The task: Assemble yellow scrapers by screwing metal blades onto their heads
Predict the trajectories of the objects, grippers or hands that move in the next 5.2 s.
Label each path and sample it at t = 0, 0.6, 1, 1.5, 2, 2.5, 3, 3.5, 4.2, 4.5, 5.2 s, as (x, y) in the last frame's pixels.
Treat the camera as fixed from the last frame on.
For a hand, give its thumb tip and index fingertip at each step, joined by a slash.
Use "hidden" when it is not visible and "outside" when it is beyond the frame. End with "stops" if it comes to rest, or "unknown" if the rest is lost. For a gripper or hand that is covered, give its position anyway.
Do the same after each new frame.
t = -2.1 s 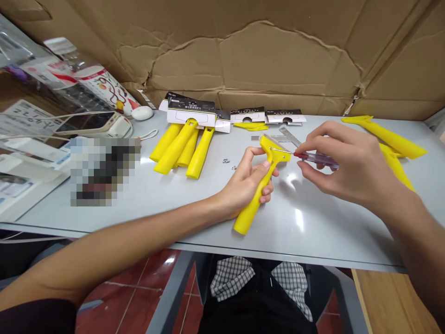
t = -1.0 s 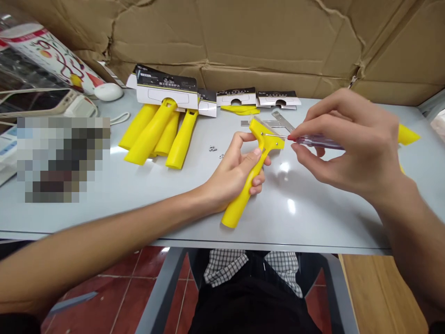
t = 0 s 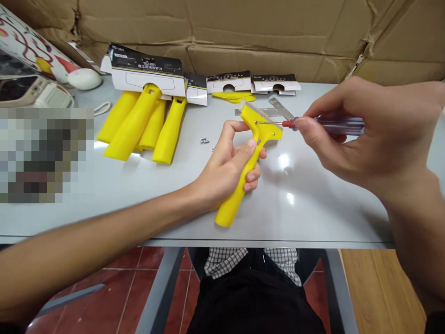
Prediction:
yellow scraper with blade: (243, 173) (243, 174) (243, 175) (246, 176) (236, 157) (236, 154) (239, 158) (236, 154) (235, 155) (231, 148) (216, 126)
small screwdriver: hidden hidden hidden hidden (308, 129) (296, 128) (317, 145) stops
black and white card sleeve: (275, 83) (275, 83) (275, 83) (275, 83) (275, 83) (275, 83) (275, 83) (277, 82) (277, 76) (285, 53) (260, 141)
left hand: (269, 139)/(254, 121) (268, 140)/(255, 126) (267, 138)/(253, 133) (269, 141)/(255, 135) (243, 125)/(247, 127) (243, 115)/(248, 128) (248, 120)/(249, 136) (244, 114)/(247, 130) (243, 114)/(248, 129) (234, 102)/(240, 120) (213, 82)/(219, 97)
right hand: (304, 121)/(307, 125) (305, 119)/(300, 125) (301, 128)/(293, 126) (300, 141)/(285, 136) (304, 138)/(299, 139) (292, 134)/(292, 130) (312, 106)/(315, 109) (300, 82)/(304, 87) (293, 89)/(304, 87) (306, 77)/(313, 76) (291, 135)/(307, 132)

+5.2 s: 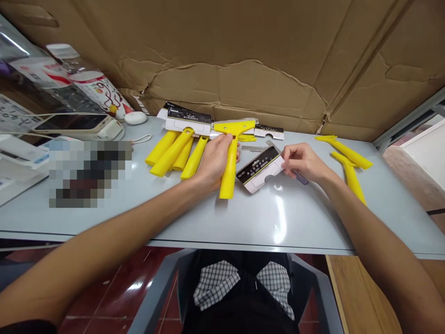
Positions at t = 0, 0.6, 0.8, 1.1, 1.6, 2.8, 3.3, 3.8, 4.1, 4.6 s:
yellow scraper with blade: (230, 158) (233, 151) (235, 149) (227, 139) (232, 139) (238, 144) (238, 138) (241, 137) (251, 135) (252, 141)
black and white card sleeve: (261, 169) (260, 172) (264, 171) (261, 178) (258, 177) (259, 199) (265, 160) (271, 155) (283, 145) (265, 159)
left hand: (232, 133)/(235, 142) (232, 132)/(235, 137) (230, 130)/(235, 135) (218, 118)/(224, 122) (226, 123)/(226, 127) (237, 132)/(217, 122) (230, 134)/(213, 121) (234, 134)/(215, 126) (242, 130)/(228, 128) (252, 162)/(232, 126)
right hand: (279, 166)/(289, 165) (277, 174)/(289, 172) (279, 174)/(290, 171) (280, 175)/(287, 173) (277, 173)/(285, 172) (262, 176)/(270, 179) (273, 149)/(284, 155) (281, 144)/(291, 153) (294, 135)/(300, 147) (272, 143)/(281, 153)

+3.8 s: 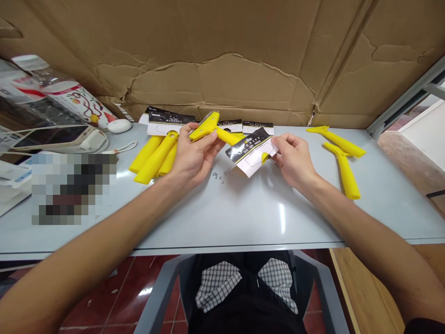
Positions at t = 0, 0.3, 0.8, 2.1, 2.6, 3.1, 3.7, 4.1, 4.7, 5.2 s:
yellow scraper with blade: (226, 136) (234, 133) (236, 139) (234, 132) (233, 127) (235, 127) (259, 166) (263, 178) (272, 194) (277, 199)
small screwdriver: (287, 173) (287, 173) (287, 173) (287, 173) (287, 173) (287, 173) (287, 173) (282, 167) (295, 155) (295, 154)
black and white card sleeve: (252, 152) (262, 142) (247, 157) (254, 147) (253, 141) (245, 136) (244, 135) (251, 143) (262, 161) (265, 166)
left hand: (218, 133)/(198, 127) (222, 128)/(210, 128) (237, 161)/(214, 125) (243, 155)/(219, 130) (242, 150)/(234, 138) (240, 149)/(232, 140) (238, 148)/(227, 143) (243, 155)/(234, 136) (253, 171)/(251, 150) (256, 175)/(254, 170)
right hand: (268, 139)/(279, 148) (280, 129)/(288, 141) (258, 139)/(269, 149) (250, 163)/(264, 131) (252, 166)/(266, 129) (249, 164)/(267, 130) (261, 189)/(267, 169) (284, 174)/(280, 171) (292, 154)/(287, 151) (276, 184)/(274, 173)

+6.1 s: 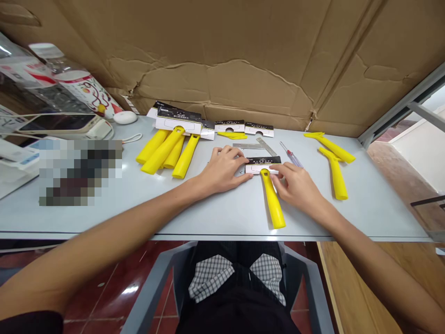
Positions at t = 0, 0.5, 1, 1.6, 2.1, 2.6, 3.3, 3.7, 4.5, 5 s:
yellow scraper with blade: (270, 193) (270, 192) (267, 189) (267, 189) (267, 189) (267, 189) (269, 191) (268, 189) (255, 182) (200, 154)
black and white card sleeve: (264, 166) (266, 164) (266, 162) (266, 162) (266, 162) (266, 162) (260, 162) (260, 161) (265, 152) (211, 129)
left hand: (252, 175)/(249, 165) (251, 172)/(254, 166) (250, 172)/(252, 159) (255, 195)/(253, 177) (256, 198)/(252, 177) (256, 197)/(253, 177) (244, 191)/(246, 179) (258, 182)/(251, 171) (261, 172)/(261, 164) (209, 148)/(209, 144)
right hand: (273, 176)/(268, 170) (281, 173)/(277, 170) (282, 177)/(277, 164) (277, 188)/(279, 167) (275, 191)/(281, 171) (276, 189)/(278, 172) (262, 175)/(261, 169) (268, 165)/(266, 165) (289, 176)/(283, 174) (289, 177)/(283, 176)

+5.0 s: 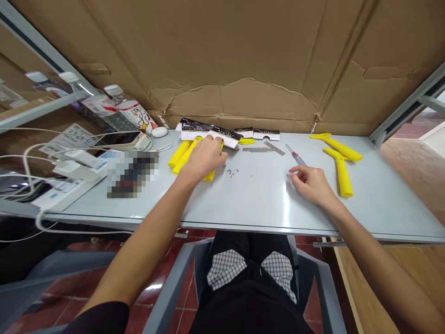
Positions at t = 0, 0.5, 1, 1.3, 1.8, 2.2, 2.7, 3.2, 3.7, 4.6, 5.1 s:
yellow scraper with blade: (215, 158) (214, 159) (203, 143) (196, 154) (201, 156) (200, 156) (202, 156) (198, 160) stops
black and white card sleeve: (224, 136) (223, 139) (207, 122) (199, 128) (210, 133) stops
yellow scraper without blade: (342, 172) (342, 172) (342, 172) (342, 172) (342, 172) (342, 172) (342, 172) (342, 172) (342, 172) (334, 202) (293, 202)
left hand: (222, 152)/(222, 149) (221, 153)/(222, 146) (209, 138)/(210, 126) (203, 142)/(200, 135) (207, 146)/(208, 141) (207, 146)/(206, 143) (212, 146)/(210, 141) (234, 166)/(235, 158) (247, 165)/(252, 162) (253, 161)/(255, 162) (253, 162)/(255, 163)
right hand: (293, 176)/(288, 175) (285, 179)/(282, 179) (286, 180)/(282, 180) (286, 180)/(283, 180) (286, 180)/(283, 182) (286, 181)/(283, 182) (286, 181)/(283, 182) (286, 181)/(284, 183) (301, 172)/(296, 174) (331, 209)/(329, 192) (284, 205)/(287, 190)

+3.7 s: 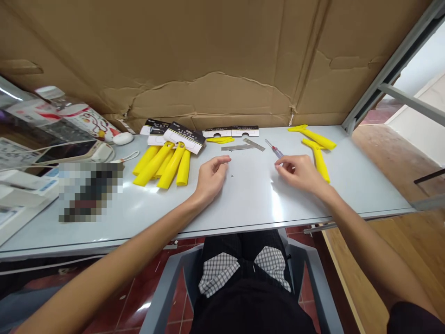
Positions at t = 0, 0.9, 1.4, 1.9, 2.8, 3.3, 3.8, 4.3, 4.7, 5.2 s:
yellow scraper without blade: (319, 160) (315, 191) (277, 196) (256, 182) (254, 180) (254, 180) (254, 180) (257, 179) (240, 180) (241, 182)
metal blade strip: (254, 144) (254, 144) (254, 144) (254, 144) (256, 144) (254, 142) (247, 148) (244, 147) (243, 143) (242, 144)
left hand: (227, 165)/(232, 161) (233, 160)/(235, 160) (233, 161)/(235, 162) (226, 158)/(231, 159) (226, 161)/(231, 153) (226, 161)/(230, 154) (232, 161)/(231, 156) (236, 160)/(235, 157) (232, 152)/(235, 149) (232, 152)/(234, 148)
right hand: (281, 166)/(278, 168) (313, 198)/(311, 182) (268, 201)/(271, 185) (245, 173)/(252, 170) (263, 149)/(263, 150) (268, 146)/(260, 141) (260, 152)/(257, 147) (257, 150)/(255, 147) stops

